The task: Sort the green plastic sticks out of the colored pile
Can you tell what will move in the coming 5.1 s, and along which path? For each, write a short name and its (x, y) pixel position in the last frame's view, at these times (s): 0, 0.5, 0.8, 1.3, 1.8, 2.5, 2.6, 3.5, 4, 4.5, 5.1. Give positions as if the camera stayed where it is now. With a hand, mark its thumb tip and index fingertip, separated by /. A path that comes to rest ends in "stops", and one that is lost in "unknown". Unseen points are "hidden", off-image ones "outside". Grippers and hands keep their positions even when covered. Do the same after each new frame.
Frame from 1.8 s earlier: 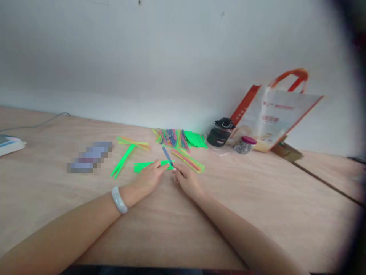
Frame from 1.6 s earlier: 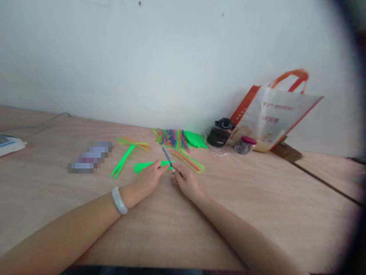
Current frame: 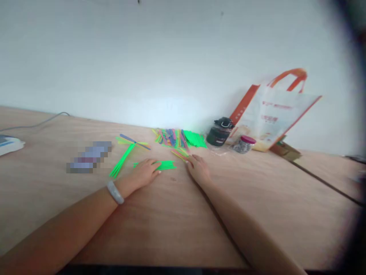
orange plastic propeller blade: hidden hidden hidden hidden (179, 162) (170, 164) (170, 164) (137, 142) (135, 143) hidden hidden
green plastic stick: hidden hidden (162, 176) (160, 176) (157, 172) (146, 176) (146, 175) (124, 159) (121, 161) (121, 162) (120, 164)
left hand: (160, 171)/(162, 165) (164, 175)/(164, 173) (167, 178)/(165, 174) (168, 178)/(170, 175) (165, 172)/(172, 166) (163, 168)/(167, 168) (163, 168)/(167, 168) (134, 148)/(136, 144) (132, 150)/(133, 145) (133, 150)/(133, 144) (164, 172)/(167, 166)
right hand: (189, 162)/(187, 158) (188, 162)/(186, 161) (190, 161)/(187, 163) (189, 159)/(185, 158) (181, 163)/(176, 161) (172, 169)/(165, 165) (172, 170)/(165, 164) (180, 161)/(176, 157) (188, 159)/(184, 157) (187, 163)/(185, 161) (189, 162)/(186, 163)

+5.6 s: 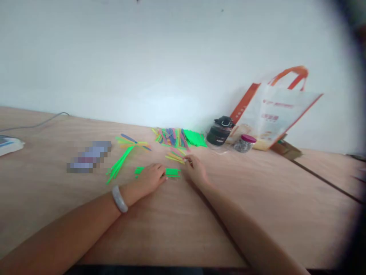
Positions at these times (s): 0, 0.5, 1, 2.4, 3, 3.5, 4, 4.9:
pink plastic propeller blade: (185, 159) (177, 162) (171, 163) (137, 148) stops
yellow plastic propeller blade: hidden hidden hidden hidden hidden (181, 160) (182, 163) (173, 163)
green plastic stick: (157, 175) (154, 172) (147, 174) (124, 165) stops
left hand: (166, 176)/(165, 175) (163, 168)/(170, 164) (163, 168)/(167, 169) (135, 150)/(134, 149) (135, 149)/(132, 147) (165, 177)/(168, 173) (170, 179)/(168, 177) (167, 170)/(171, 169)
right hand: (186, 161)/(183, 159) (178, 163)/(175, 167) (175, 169)/(167, 163) (180, 162)/(177, 157) (187, 161)/(182, 159) (185, 164)/(183, 165) (184, 164)/(183, 166) (177, 166)/(169, 165)

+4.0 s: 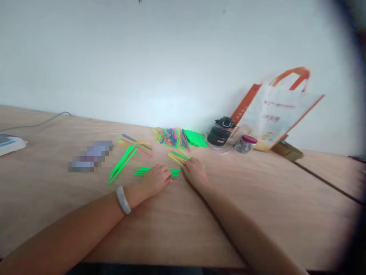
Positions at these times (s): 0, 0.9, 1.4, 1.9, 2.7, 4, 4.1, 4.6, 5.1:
yellow plastic propeller blade: (182, 163) (174, 164) (172, 165) (169, 157) (139, 146) stops
green plastic stick: (157, 176) (152, 175) (150, 176) (150, 172) (127, 164) hidden hidden hidden hidden
left hand: (171, 180)/(169, 178) (168, 171)/(171, 170) (164, 170)/(169, 171) (161, 164)/(164, 162) (138, 153)/(135, 151) (169, 172)/(173, 169) (169, 171)/(172, 169) (165, 170)/(169, 170) (164, 169)/(168, 169)
right hand: (184, 165)/(183, 167) (177, 167)/(170, 166) (175, 171)/(167, 167) (176, 166)/(172, 158) (191, 164)/(187, 163) (181, 166)/(175, 164) (179, 166)/(172, 165) (176, 170)/(168, 165) (174, 169)/(169, 163)

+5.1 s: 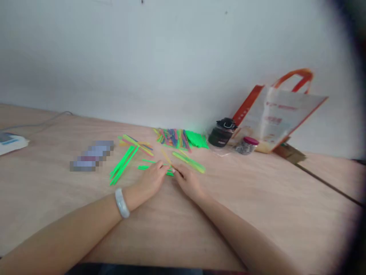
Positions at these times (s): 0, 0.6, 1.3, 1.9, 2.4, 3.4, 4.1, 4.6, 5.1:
orange plastic propeller blade: (171, 164) (140, 146) hidden hidden hidden hidden hidden hidden hidden
yellow plastic propeller blade: hidden hidden hidden (182, 163) (184, 163) (178, 163) (175, 163) (174, 163) (141, 146)
green plastic stick: (150, 176) (128, 164) hidden hidden hidden hidden hidden hidden hidden
green plastic stick: hidden hidden hidden (155, 175) (155, 174) (155, 173) (151, 174) (151, 175) (130, 163)
left hand: (164, 170)/(168, 170) (138, 153)/(138, 150) (164, 171)/(166, 161) (166, 175)/(169, 174) (166, 175)/(168, 176) (166, 169)/(172, 169) (164, 169)/(171, 169) (164, 170)/(170, 169) (138, 153)/(137, 151)
right hand: (174, 170)/(169, 164) (190, 163)/(187, 161) (189, 164)/(188, 158) (185, 166)/(181, 161) (186, 166)/(184, 166) (180, 165)/(176, 165) (178, 169)/(171, 165) (176, 169)/(170, 164) (187, 163)/(183, 161)

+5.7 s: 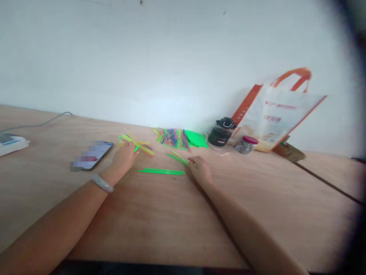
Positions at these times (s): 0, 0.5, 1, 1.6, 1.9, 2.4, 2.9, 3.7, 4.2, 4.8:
green plastic propeller blade: (184, 162) (184, 162) (182, 162) (179, 158) (175, 159) (171, 161) (169, 162) (140, 146) hidden hidden
green plastic stick: hidden hidden (159, 174) (156, 174) (153, 170) (151, 172) (149, 174) (128, 164) stops
left hand: (136, 152)/(134, 148) (155, 160)/(154, 157) (168, 177)/(166, 173) (170, 173)/(168, 173) (166, 166)/(172, 162) (163, 167)/(169, 165) (162, 168)/(167, 167) (137, 152)/(135, 150) unknown
right hand: (191, 161)/(187, 159) (186, 162)/(183, 161) (186, 159)/(181, 158) (183, 160)/(178, 156) (178, 163)/(172, 160) (174, 166)/(168, 162) (173, 168)/(167, 162) (188, 162)/(184, 160) (186, 165)/(185, 165) (184, 162)/(181, 162)

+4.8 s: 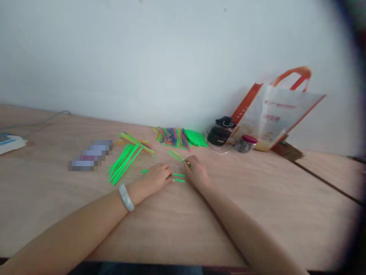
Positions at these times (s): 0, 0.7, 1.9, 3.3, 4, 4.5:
green plastic propeller blade: (184, 160) (176, 163) (171, 164) (154, 153) stops
yellow plastic propeller blade: (186, 161) (186, 161) (186, 161) (186, 161) (177, 162) (176, 164)
green plastic stick: (164, 178) (155, 173) (150, 177) (143, 170) stops
green plastic stick: (164, 172) (164, 172) (164, 172) (166, 174) (157, 174) (155, 175)
left hand: (173, 178)/(171, 177) (167, 168)/(174, 164) (164, 169)/(167, 168) (179, 178)/(180, 176) (172, 166)/(177, 165) (170, 166)/(174, 165)
right hand: (187, 163)/(183, 163) (179, 165)/(174, 165) (176, 167)/(171, 163) (190, 164)/(186, 164) (182, 167)/(176, 164) (180, 166)/(172, 162)

